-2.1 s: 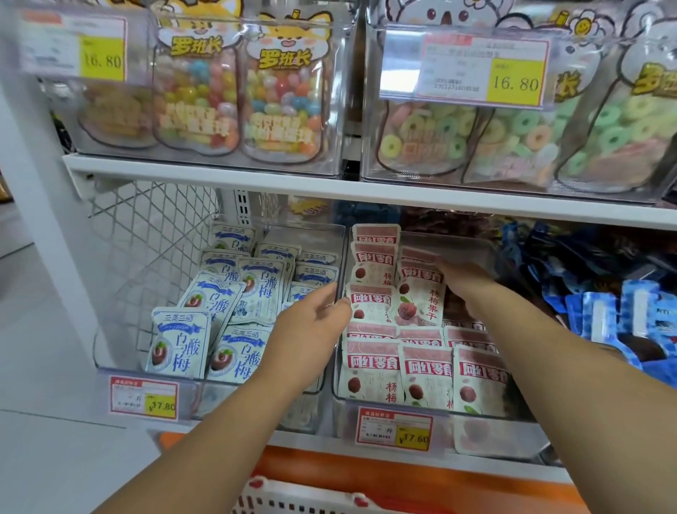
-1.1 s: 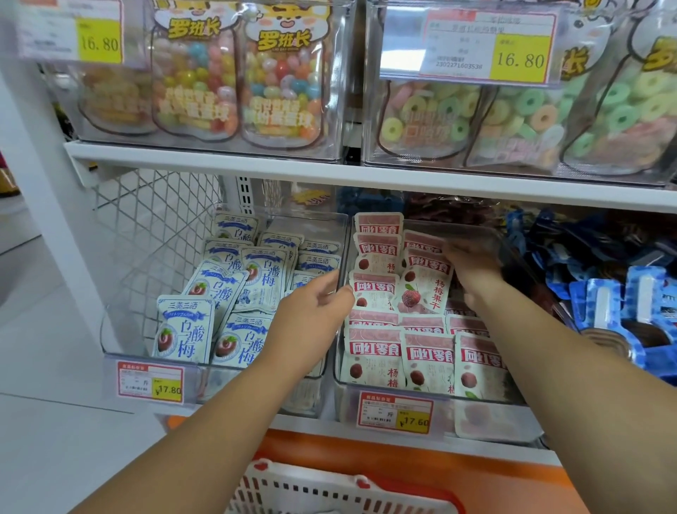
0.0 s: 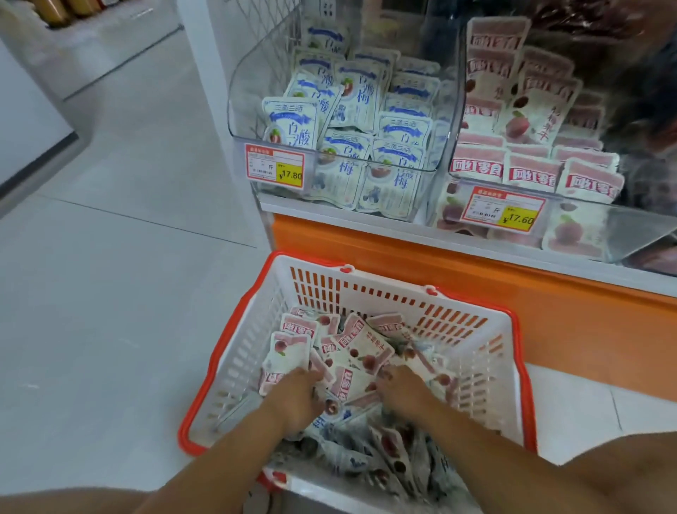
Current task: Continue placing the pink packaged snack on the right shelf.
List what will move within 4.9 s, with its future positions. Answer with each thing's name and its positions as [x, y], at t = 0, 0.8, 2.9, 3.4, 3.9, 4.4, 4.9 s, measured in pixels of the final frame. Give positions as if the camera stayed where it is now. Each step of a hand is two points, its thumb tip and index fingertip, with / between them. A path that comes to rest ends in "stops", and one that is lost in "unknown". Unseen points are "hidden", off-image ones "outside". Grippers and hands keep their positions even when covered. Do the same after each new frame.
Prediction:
pink bayberry snack packet: hidden [367, 333] hidden [592, 85] [597, 77] stops
left hand: [324, 399]/[324, 371] [356, 342]/[359, 334] [474, 90]/[483, 47] [471, 93]/[502, 59] [479, 85]/[471, 54] [360, 307]/[367, 297] [340, 372]/[341, 359]
right hand: [369, 384]/[375, 379] [378, 325]/[371, 329] unknown

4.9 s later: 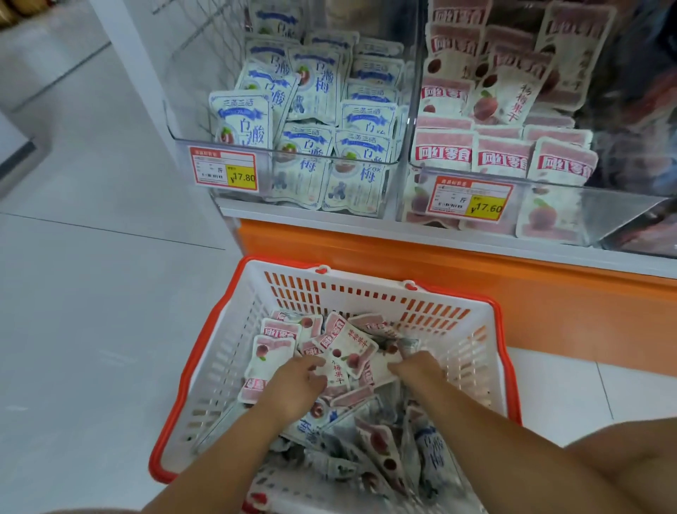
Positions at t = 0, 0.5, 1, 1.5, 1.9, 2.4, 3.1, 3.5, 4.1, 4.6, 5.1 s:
pink bayberry snack packet: [383, 366] [386, 357] [392, 342] [493, 241] [620, 39] [560, 90] [566, 88] stops
pink bayberry snack packet: hidden hidden hidden hidden hidden hidden hidden hidden [351, 400] [371, 341] [416, 336]
left hand: [324, 375]/[326, 360] [355, 335]/[369, 349] [389, 353]/[390, 328] [484, 248]/[488, 206] [439, 81]/[418, 32] [431, 82]/[429, 50] [437, 74]/[423, 38] [312, 328]/[319, 317] [299, 407]/[300, 384] [346, 355]/[357, 353] [389, 344]/[393, 322]
right hand: [388, 365]/[403, 368] [400, 376]/[390, 368] [406, 343]/[399, 335] [519, 225]/[529, 193] [640, 6]/outside [601, 55]/[589, 7] [554, 102]/[563, 58] [391, 347]/[391, 321] [361, 394]/[368, 404] [399, 321]/[396, 329] [415, 325]/[405, 315]

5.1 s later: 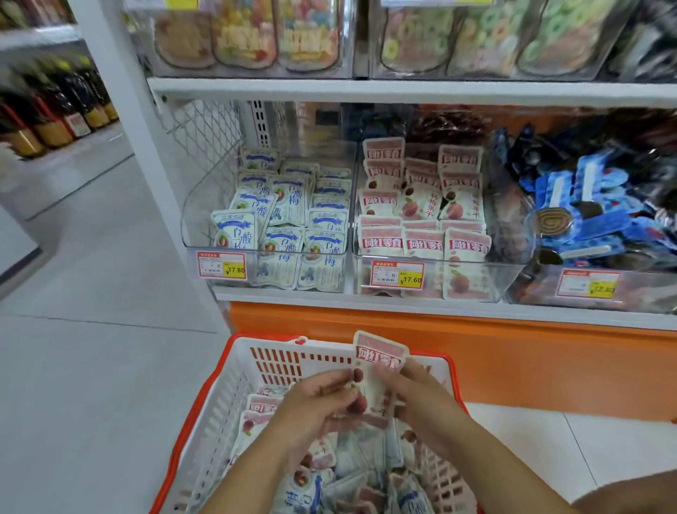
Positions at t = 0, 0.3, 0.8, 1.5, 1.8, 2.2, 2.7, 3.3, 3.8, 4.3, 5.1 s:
pink bayberry snack packet: [376, 378] [411, 258] [444, 182] [445, 196] [407, 191] [379, 199] stops
pink bayberry snack packet: [314, 396] [314, 396] [314, 396] [314, 396] [314, 396] [314, 396] [314, 396] [314, 396] [314, 396] [311, 401] [343, 370]
left hand: [354, 387]/[357, 369] [373, 269]/[381, 254] [365, 165]/[365, 163] [366, 182]/[364, 151] [369, 157]/[364, 147] [364, 148]/[361, 152] [370, 156]/[370, 156] [332, 181]/[341, 172] [293, 458]/[292, 443] [294, 436]/[294, 435] [336, 372]/[339, 363]
right hand: [370, 367]/[365, 361] [406, 265]/[406, 253] [439, 188]/[443, 183] [438, 202]/[442, 198] [402, 193]/[406, 190] [379, 191]/[391, 197] [378, 200]/[393, 203] [407, 178]/[412, 164] [356, 426]/[354, 416] [315, 405]/[315, 411] [356, 367]/[349, 363]

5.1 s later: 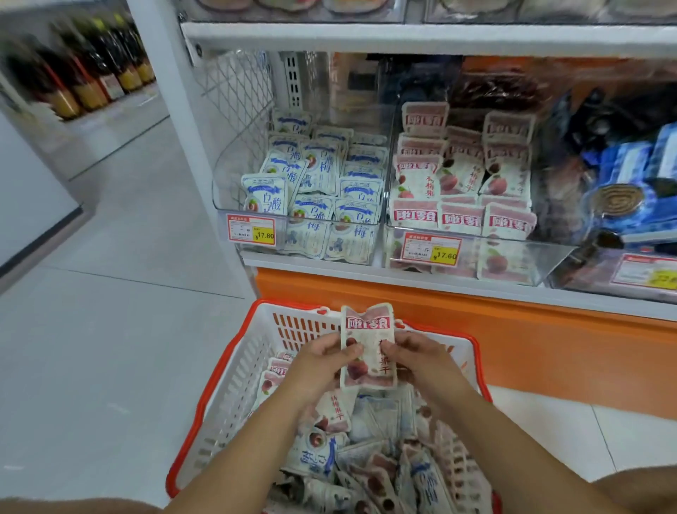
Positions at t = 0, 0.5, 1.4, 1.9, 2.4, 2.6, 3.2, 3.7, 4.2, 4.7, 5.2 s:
pink bayberry snack packet: [368, 346] [474, 231] [465, 178] stops
pink bayberry snack packet: hidden hidden hidden [330, 388] [330, 388] [324, 391] [330, 355] [375, 334] [499, 172] [515, 164] [507, 167]
left hand: [361, 347]/[364, 338] [440, 220]/[446, 210] [421, 123]/[428, 118] [366, 224]/[378, 214] [301, 413]/[305, 402] [301, 413]/[299, 396] [320, 372]/[326, 373] [361, 349]/[368, 345] [432, 203]/[437, 190] [392, 187]/[386, 161] [392, 191]/[391, 168]
right hand: [382, 344]/[374, 340] [487, 227]/[481, 211] [466, 185]/[483, 179] [444, 229]/[436, 219] [355, 397]/[355, 384] [337, 401]/[347, 388] [343, 358]/[343, 368] [394, 342]/[386, 341] [498, 180]/[498, 166] [528, 168]/[540, 159] [521, 171]/[525, 159]

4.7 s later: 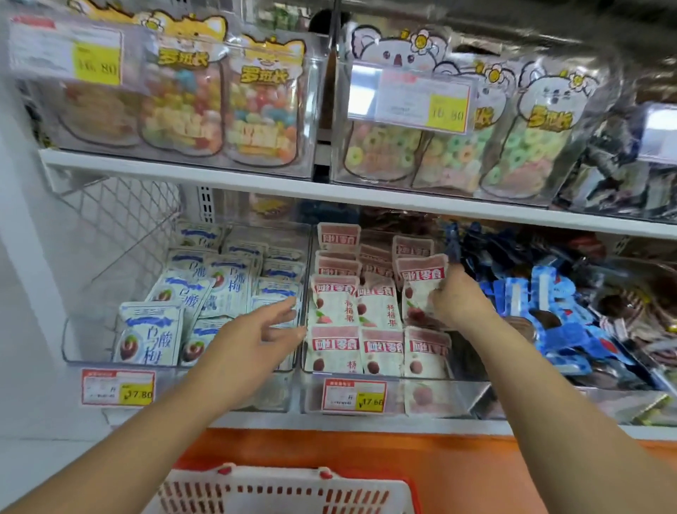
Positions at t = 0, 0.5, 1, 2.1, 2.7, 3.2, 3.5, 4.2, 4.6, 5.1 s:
pink bayberry snack packet: [422, 289] [415, 293] [412, 303] [414, 309] stops
pink bayberry snack packet: hidden hidden hidden outside outside outside [370, 414] [339, 346] stops
left hand: [305, 329]/[299, 296] [306, 332]/[304, 302] [308, 330]/[306, 298] outside outside outside [331, 460]/[330, 430] [307, 345]/[304, 306] [262, 349]/[273, 316] outside/[229, 508]
right hand: [433, 294]/[441, 285] [428, 298]/[429, 284] [428, 307]/[432, 288] outside [297, 498]/outside outside [374, 436]/[371, 431] [351, 365]/[370, 366] [354, 365]/[374, 368] [290, 503]/[297, 504]

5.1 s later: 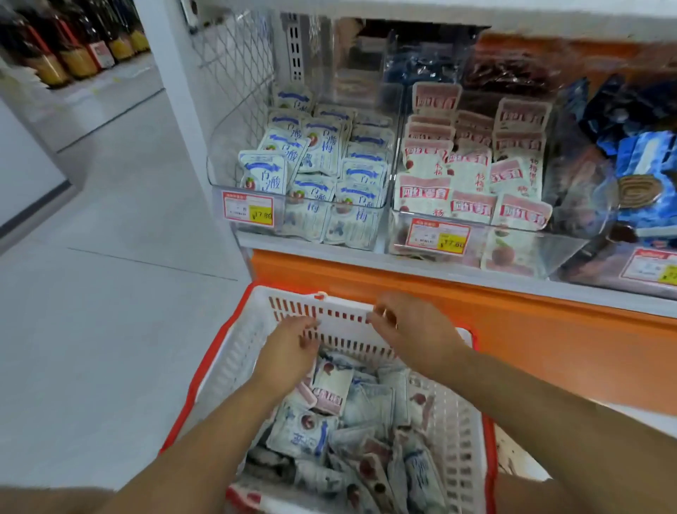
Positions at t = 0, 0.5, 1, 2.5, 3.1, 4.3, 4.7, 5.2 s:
pink bayberry snack packet: [331, 387] [331, 387] [334, 384] [361, 362] [523, 167] [487, 211] stops
pink bayberry snack packet: hidden hidden hidden hidden hidden hidden [360, 477] [354, 380]
left hand: [315, 331]/[321, 319] [289, 401]/[306, 403] [294, 397]/[307, 377] [352, 373]/[354, 374] [401, 222]/[403, 203] [304, 357]/[316, 341] [323, 459]/[328, 457] [342, 389]/[344, 389]
right hand: [370, 311]/[374, 315] [347, 394]/[344, 384] [361, 392]/[345, 381] [380, 345]/[361, 355] [531, 166]/[533, 148] [399, 268]/[398, 254] [347, 463]/[373, 474] [378, 367]/[372, 375]

